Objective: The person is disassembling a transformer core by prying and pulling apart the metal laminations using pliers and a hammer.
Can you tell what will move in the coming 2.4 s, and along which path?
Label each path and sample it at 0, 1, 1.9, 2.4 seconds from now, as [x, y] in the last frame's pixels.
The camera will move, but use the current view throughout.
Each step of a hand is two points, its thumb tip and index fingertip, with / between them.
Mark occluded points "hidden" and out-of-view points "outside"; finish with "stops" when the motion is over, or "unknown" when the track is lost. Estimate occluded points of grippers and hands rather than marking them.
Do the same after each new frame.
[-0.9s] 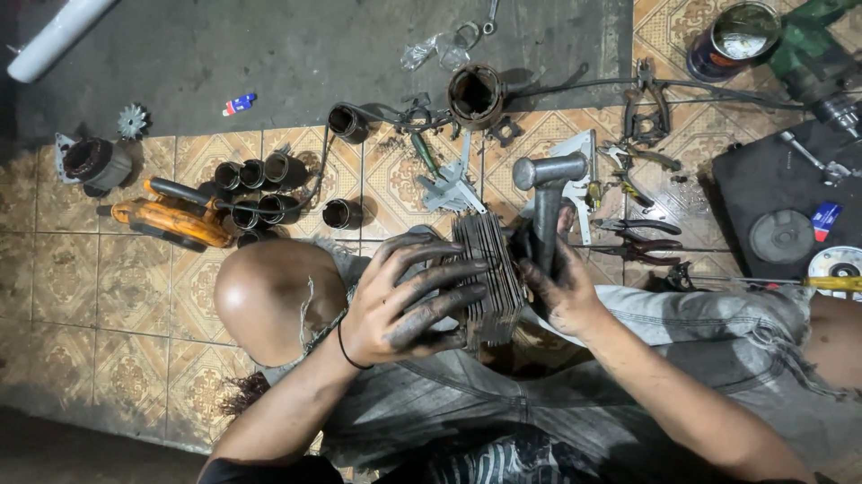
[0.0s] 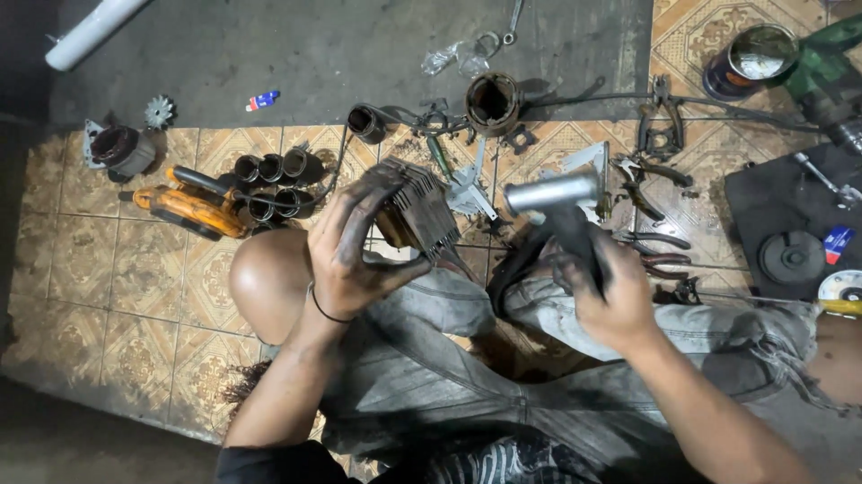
laminated metal transformer core: [415, 211] [396, 199] [380, 194] [391, 197]
steel hammer with dark handle: [564, 219] [486, 259] [558, 196] [487, 249]
left hand: [444, 255]/[397, 189] [427, 238]/[374, 175] [415, 232]/[355, 164] [422, 235]/[364, 165]
right hand: [556, 253]/[553, 252] [487, 298]/[506, 266] [513, 251]/[530, 243] [496, 282]/[513, 275]

